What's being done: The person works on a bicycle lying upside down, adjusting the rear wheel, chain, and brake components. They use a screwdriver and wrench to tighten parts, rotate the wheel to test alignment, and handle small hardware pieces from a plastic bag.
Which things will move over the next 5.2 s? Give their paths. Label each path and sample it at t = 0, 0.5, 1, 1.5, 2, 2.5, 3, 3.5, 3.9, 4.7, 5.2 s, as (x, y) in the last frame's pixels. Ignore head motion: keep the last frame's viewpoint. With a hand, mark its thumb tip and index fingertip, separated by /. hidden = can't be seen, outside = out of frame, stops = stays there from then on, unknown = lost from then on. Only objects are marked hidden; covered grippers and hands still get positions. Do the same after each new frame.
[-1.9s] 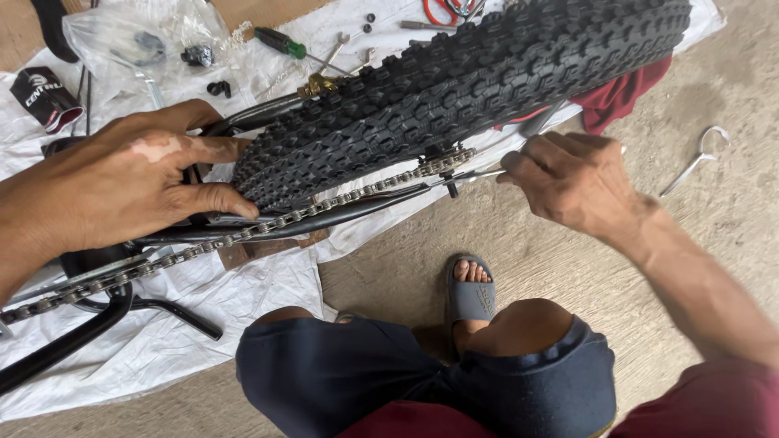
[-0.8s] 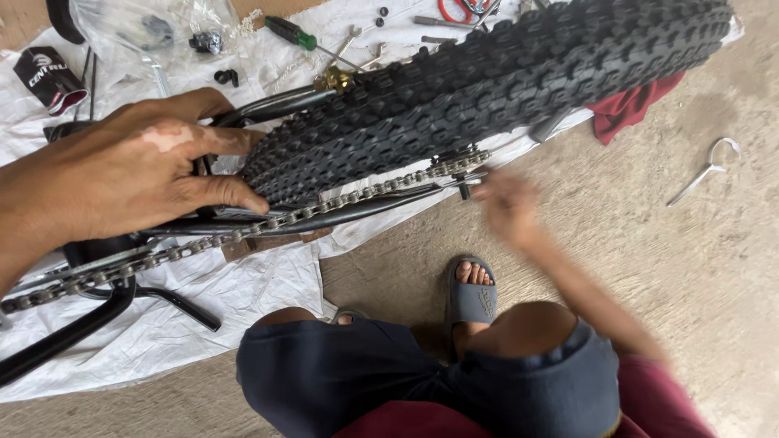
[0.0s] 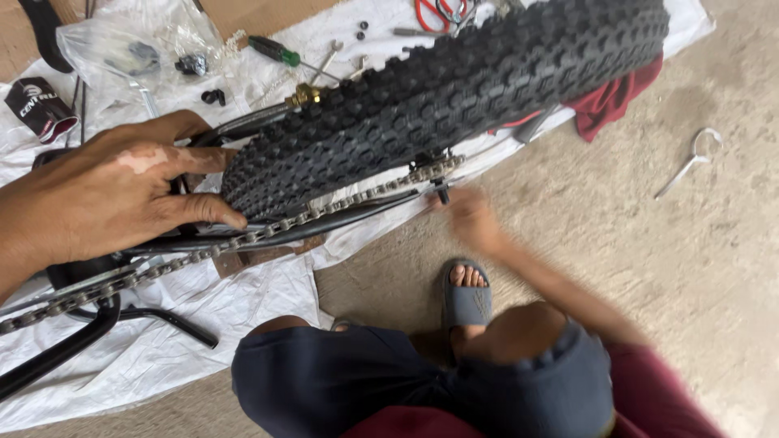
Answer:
black bicycle: (298, 164) (304, 168) (296, 170) (296, 166) (294, 169) (289, 170) (276, 171) (288, 166) (293, 164) (295, 171) (297, 170)
silver combination wrench: (446, 192) (511, 173) (421, 204) (515, 166) (455, 196) (433, 196) (510, 167) (448, 197) (487, 174) (411, 213) (507, 169)
left hand: (237, 226)/(224, 167) (247, 229)/(233, 167) (236, 230)/(227, 175) (236, 227)/(224, 166) (226, 228)/(215, 175) (225, 225)/(221, 184) (193, 229)/(212, 223) (234, 226)/(214, 175) (237, 225)/(227, 168) (226, 231)/(219, 176) (230, 228)/(223, 171)
right hand: (440, 194)/(421, 206) (517, 167)/(504, 173) (425, 215)/(414, 220) (522, 168)/(512, 170) (462, 204)/(446, 214) (426, 197)/(407, 207) (523, 169)/(517, 172) (462, 213)/(442, 208) (488, 168)/(481, 174) (406, 229)/(395, 233) (507, 171)/(503, 174)

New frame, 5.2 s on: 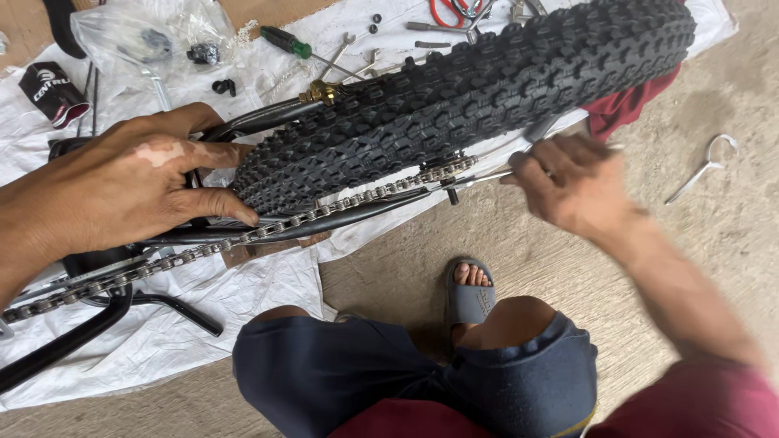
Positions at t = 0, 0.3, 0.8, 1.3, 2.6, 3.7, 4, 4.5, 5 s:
black bicycle: (307, 164) (306, 164) (315, 163) (304, 161) (261, 191) (278, 212) (279, 218) stops
silver combination wrench: (517, 170) (432, 202) (498, 173) (512, 174) hidden (461, 116) (443, 128) (496, 0) (396, 148)
left hand: (239, 221)/(233, 163) (243, 217)/(232, 158) (253, 215)/(242, 155) (243, 220)/(234, 164) (282, 246)/(257, 107) (287, 273)/(261, 149) (282, 280)/(260, 161) (295, 274)/(273, 155) (287, 285)/(267, 172)
right hand: (517, 172)/(513, 175) (429, 214)/(417, 223) (508, 170)/(485, 162) (519, 169)/(514, 174) (581, 106)/(588, 103) (465, 116)/(453, 105) (439, 128)/(427, 115) outside/(493, 39) (352, 159)/(365, 161)

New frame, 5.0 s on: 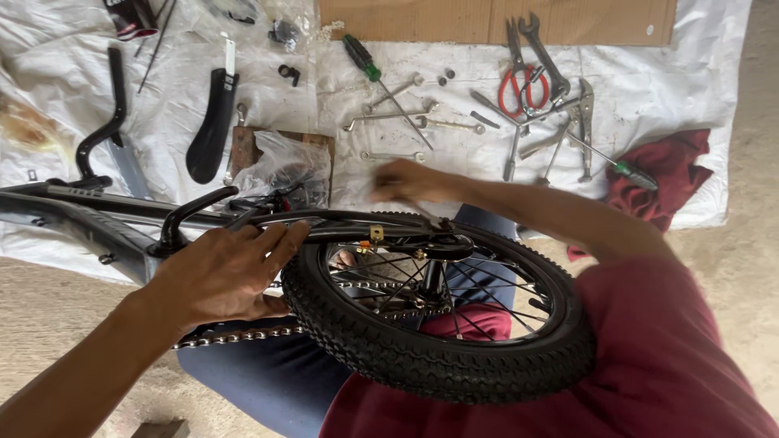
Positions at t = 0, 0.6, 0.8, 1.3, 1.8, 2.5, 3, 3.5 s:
silver combination wrench: (411, 202) (436, 246) (374, 196) (537, 259) (429, 211) (493, 267) (465, 219) (367, 208)
right hand: (372, 196)/(382, 197) (430, 236)/(462, 250) (333, 200)/(336, 196) (559, 293)/(538, 262) (412, 195)/(404, 199) (498, 281)/(505, 283) (468, 200)/(464, 208) (339, 217)/(335, 210)

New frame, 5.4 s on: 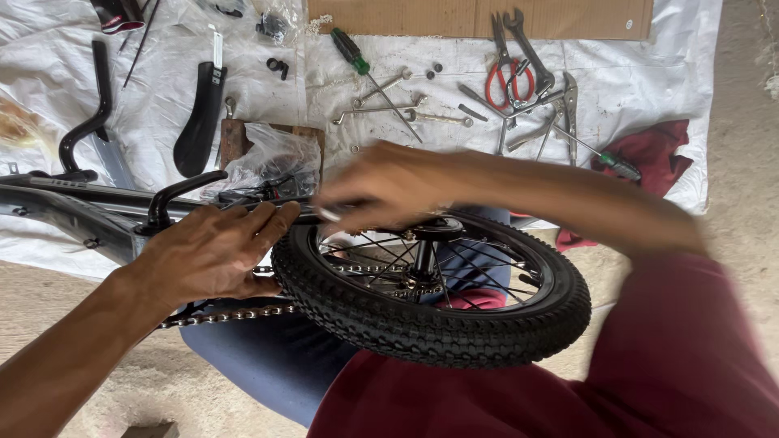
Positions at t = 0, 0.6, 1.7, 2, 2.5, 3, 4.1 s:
black bicycle: (286, 248) (288, 251) (292, 248) (292, 239) (289, 240) (293, 190) (296, 184)
silver combination wrench: (347, 219) (435, 207) (476, 208) (500, 170) (468, 214) (438, 256) (438, 250)
left hand: (278, 296)/(291, 206) (277, 299)/(288, 209) (281, 290)/(295, 198) (284, 270)/(305, 190) (338, 218)/(332, 184) (322, 131)/(322, 120) (320, 111)/(322, 105)
right hand: (344, 228)/(329, 213) (438, 192)/(430, 200) (491, 209)/(485, 213) (517, 190)/(500, 178) (569, 222)/(567, 216) (441, 256)/(440, 256) (437, 249)/(436, 256)

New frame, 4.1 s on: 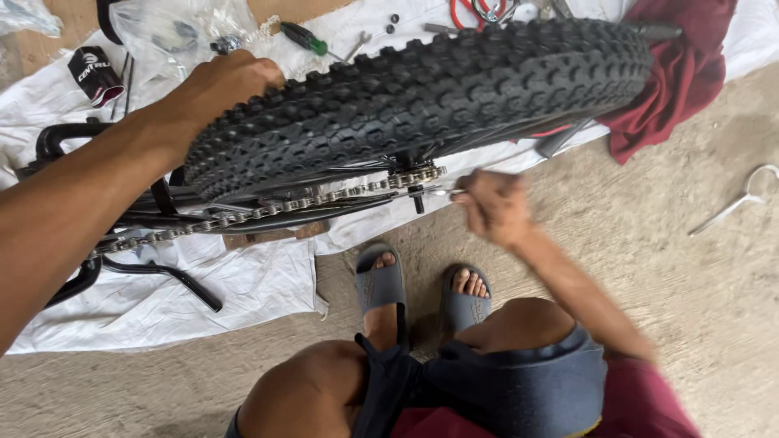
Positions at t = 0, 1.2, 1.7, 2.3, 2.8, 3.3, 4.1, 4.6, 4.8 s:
black bicycle: (268, 158) (269, 184) (263, 207) (223, 168) (250, 201) (259, 218) (265, 228) (245, 203) (195, 175)
silver combination wrench: (456, 191) (487, 193) (490, 207) (632, 92) (469, 143) (425, 150) (453, 138) (455, 114) (483, 101)
left hand: (270, 74)/(278, 77) (266, 118)/(286, 102) (266, 149)/(264, 120) (195, 93)/(183, 75) (270, 174)/(263, 159) (294, 183)/(277, 181) (285, 182)/(273, 173) (301, 154)/(277, 133) (188, 188)/(165, 145)
right hand: (455, 190)/(457, 200) (447, 197)/(480, 198) (472, 208)/(483, 197) (627, 113)/(621, 112) (475, 138)/(462, 132) (425, 152)/(411, 145) (445, 127)/(464, 129) (441, 107)/(445, 117) (453, 63)/(457, 82)

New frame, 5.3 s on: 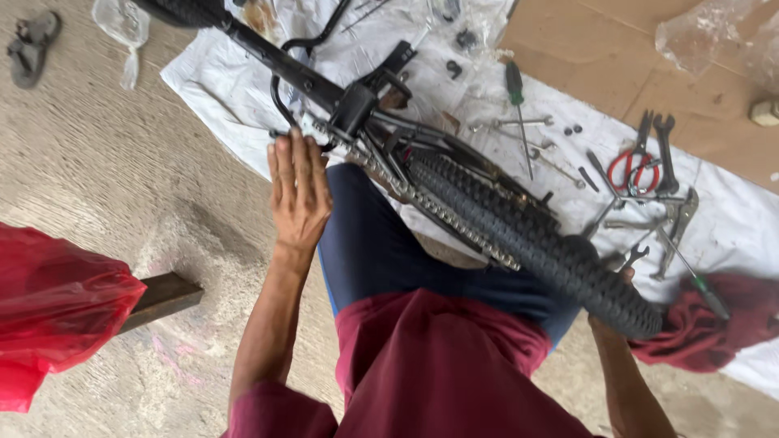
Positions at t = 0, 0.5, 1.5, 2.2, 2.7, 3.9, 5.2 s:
black bicycle: (383, 136) (391, 138) (384, 132) (384, 133) (384, 134) (377, 137) (316, 82)
silver combination wrench: (631, 260) (610, 298) (573, 365) (585, 363) hidden (612, 243) hidden
left hand: (313, 158)/(309, 135) (285, 111)/(290, 115) (263, 122)/(283, 133) (338, 150)/(344, 160) (303, 151)/(328, 181) (303, 173)/(334, 203) (100, 216)/(119, 233)
right hand: (621, 251)/(600, 269) (665, 312)/(683, 278) (560, 349)/(555, 353) (570, 345)/(566, 349) (626, 337)/(637, 328) (611, 239)/(609, 216) (487, 236)/(501, 183)

